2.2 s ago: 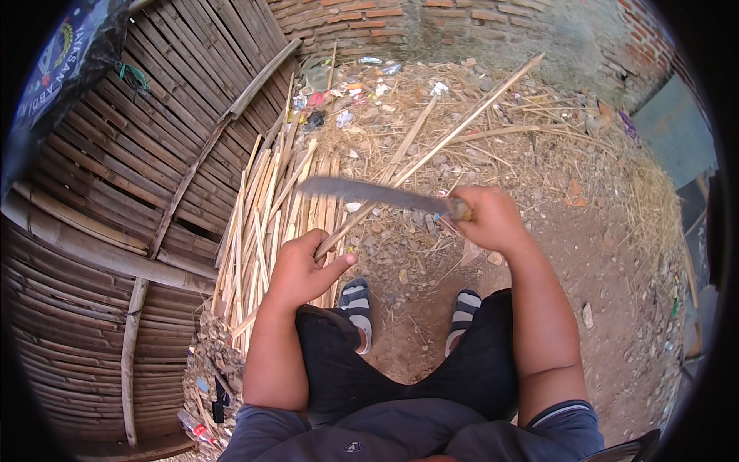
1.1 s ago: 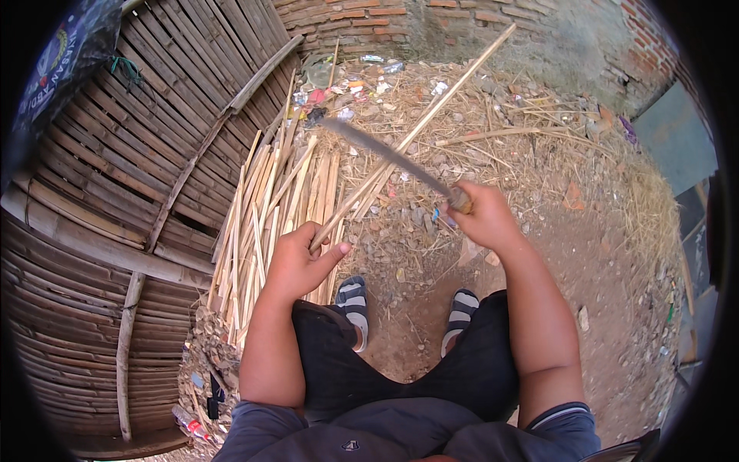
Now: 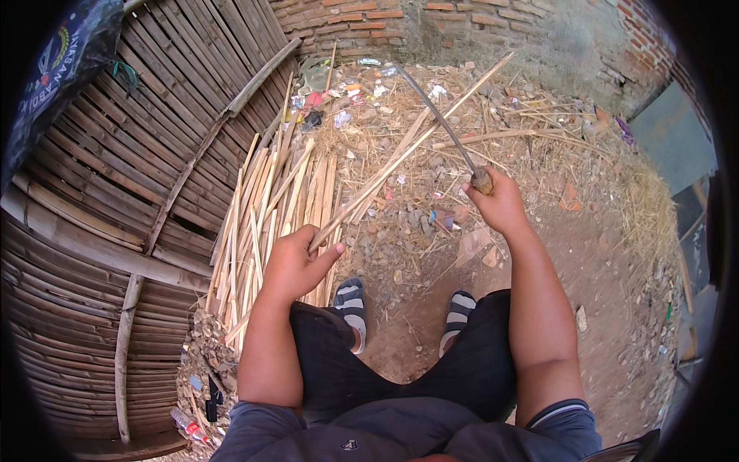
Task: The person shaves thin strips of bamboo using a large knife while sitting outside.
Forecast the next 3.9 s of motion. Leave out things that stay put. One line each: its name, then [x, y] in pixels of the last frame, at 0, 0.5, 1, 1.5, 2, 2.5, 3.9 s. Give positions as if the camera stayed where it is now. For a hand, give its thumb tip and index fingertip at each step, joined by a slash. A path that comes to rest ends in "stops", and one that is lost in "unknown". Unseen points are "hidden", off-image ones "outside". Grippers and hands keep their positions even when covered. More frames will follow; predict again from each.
large knife with wooden handle: [445, 124] [411, 159] [360, 222] [384, 182] [453, 134] [426, 146] [404, 166]
right hand: [459, 191]/[469, 183] [458, 204]/[464, 194] [432, 234]/[430, 219] [437, 221]/[444, 206] [467, 194]/[476, 183] [461, 200]/[468, 190] [452, 211]/[457, 197]

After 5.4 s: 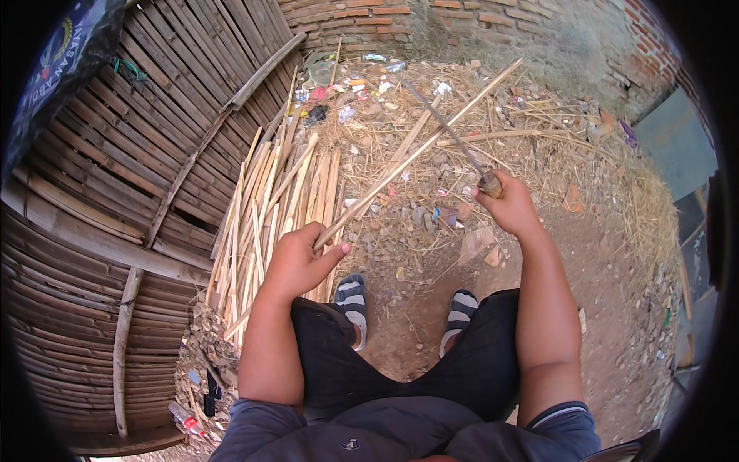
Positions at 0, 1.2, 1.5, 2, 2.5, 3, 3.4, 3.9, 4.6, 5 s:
large knife with wooden handle: [453, 134] [446, 135] [401, 168] [479, 131] [412, 164] [375, 206] [433, 135] [403, 171] [382, 200] [433, 140]
long thin bamboo strip: [401, 167] [400, 168] [398, 158] [404, 168] [397, 164] [396, 168] [393, 165] [388, 176] [395, 170] [404, 164]
left hand: [345, 247]/[324, 250] [343, 247]/[323, 249] [344, 247]/[324, 251] [344, 248]/[322, 250] [343, 247]/[320, 251] [340, 248]/[320, 251] [340, 251]/[318, 254] [335, 259]/[309, 262] [342, 254]/[318, 260] [342, 251]/[319, 255]
right hand: [471, 195]/[480, 185] [469, 197]/[477, 185] [448, 215]/[454, 197] [481, 186]/[491, 179] [457, 209]/[463, 196] [439, 224]/[444, 210] [466, 197]/[475, 183] [450, 214]/[459, 197] [441, 227]/[448, 207] [464, 198]/[478, 188]

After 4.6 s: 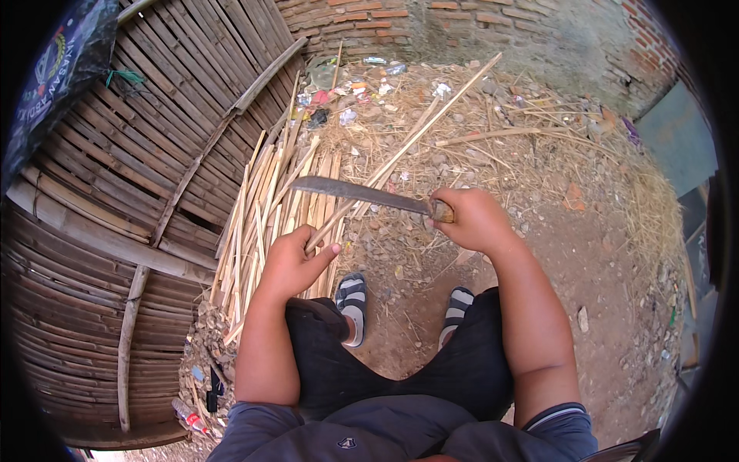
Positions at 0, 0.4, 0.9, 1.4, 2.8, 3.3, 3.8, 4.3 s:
large knife with wooden handle: [375, 196] [424, 138] [354, 211] [382, 212] [413, 130] [394, 161] [360, 220] [382, 183]
long thin bamboo strip: [387, 167] [395, 162] [386, 168] [390, 189] [393, 163] [390, 173] [391, 181] [394, 168]
right hand: [432, 223]/[440, 203] [455, 193]/[469, 184] [416, 233]/[422, 216] [432, 239]/[436, 217] [445, 192]/[460, 185] [444, 205]/[452, 197] [422, 232]/[429, 218] [436, 218]/[445, 207]

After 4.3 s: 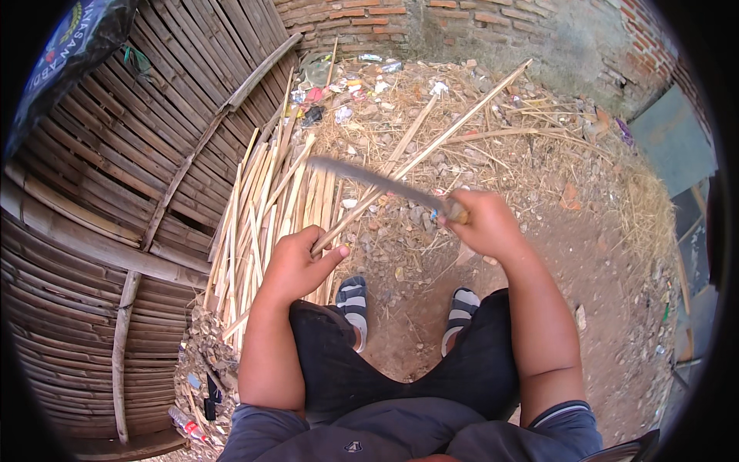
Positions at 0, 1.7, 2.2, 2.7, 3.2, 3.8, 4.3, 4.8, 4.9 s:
large knife with wooden handle: [390, 185] [414, 150] [354, 237] [397, 173] [454, 124] [452, 126] [364, 224] [418, 150] [376, 197]
long thin bamboo strip: [404, 170] [408, 169] [411, 177] [408, 165] [410, 175] [407, 178] [417, 185] [412, 175] [410, 174]
left hand: [344, 250]/[323, 254] [343, 252]/[321, 257] [351, 252]/[332, 248] [347, 252]/[324, 256] [348, 253]/[322, 257] [347, 254]/[322, 256] [359, 259]/[332, 258] [353, 254]/[326, 256] [352, 254]/[325, 257]
right hand: [446, 221]/[455, 210] [457, 201]/[465, 192] [429, 241]/[430, 228] [447, 214]/[456, 204] [474, 188]/[483, 182] [472, 190]/[482, 184] [432, 237]/[436, 224] [452, 206]/[462, 194] [435, 229]/[440, 213]

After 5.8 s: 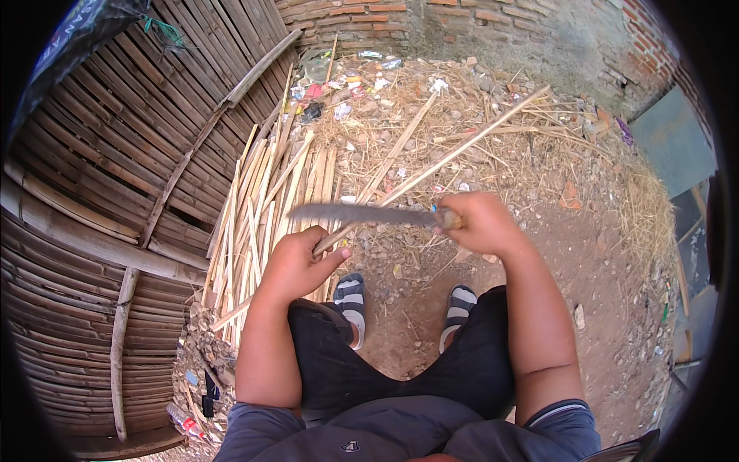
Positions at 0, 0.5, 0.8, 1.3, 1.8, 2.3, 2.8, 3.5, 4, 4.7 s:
large knife with wooden handle: [376, 215] [393, 172] [422, 144] [371, 201] [478, 106] [443, 136] [365, 210] [367, 214] [414, 146] [441, 128]
long thin bamboo strip: [410, 184] [409, 177] [403, 169] [396, 176] [406, 166] [399, 165] [398, 165] [407, 174] [392, 177] [395, 179]
left hand: [347, 251]/[322, 253] [347, 251]/[321, 255] [342, 250]/[320, 252] [336, 248]/[314, 252] [341, 247]/[320, 252] [337, 248]/[317, 253] [338, 247]/[316, 252] [342, 249]/[322, 253] [332, 260]/[308, 265] [330, 265]/[304, 270]
right hand: [443, 224]/[448, 213] [447, 211]/[453, 198] [462, 195]/[470, 187] [427, 224]/[435, 208] [482, 176]/[493, 175] [471, 191]/[480, 183] [435, 228]/[439, 212] [439, 230]/[439, 214] [455, 200]/[465, 184] [471, 184]/[490, 182]

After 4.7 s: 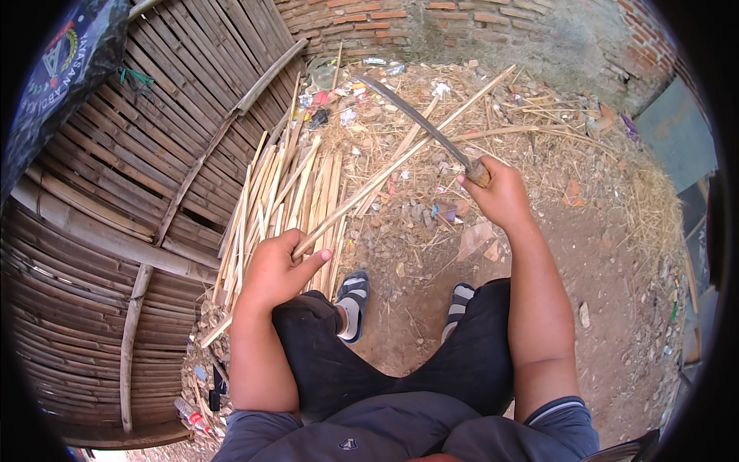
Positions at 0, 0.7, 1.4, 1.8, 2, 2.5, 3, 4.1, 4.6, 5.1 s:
large knife with wooden handle: [428, 127] [419, 135] [434, 122] [395, 153] [405, 139] [426, 113] [399, 131] [345, 206] [371, 168] [429, 111]
long thin bamboo strip: [385, 174] [398, 163] [388, 168] [381, 174] [376, 177] [375, 176] [370, 162] [372, 155] [374, 149] [373, 145]
left hand: [325, 254]/[302, 259] [337, 240]/[316, 244] [332, 246]/[311, 249] [327, 249]/[308, 252] [323, 249]/[306, 252] [321, 251]/[305, 253] [317, 247]/[300, 251] [317, 243]/[306, 245] stops
right hand: [459, 178]/[478, 176] [454, 183]/[470, 177] [459, 182]/[476, 177] [448, 195]/[455, 182] [448, 187]/[461, 176] [456, 176]/[468, 168] [446, 182]/[453, 173] [423, 216]/[422, 202] [432, 209]/[437, 194] [455, 176]/[469, 168]

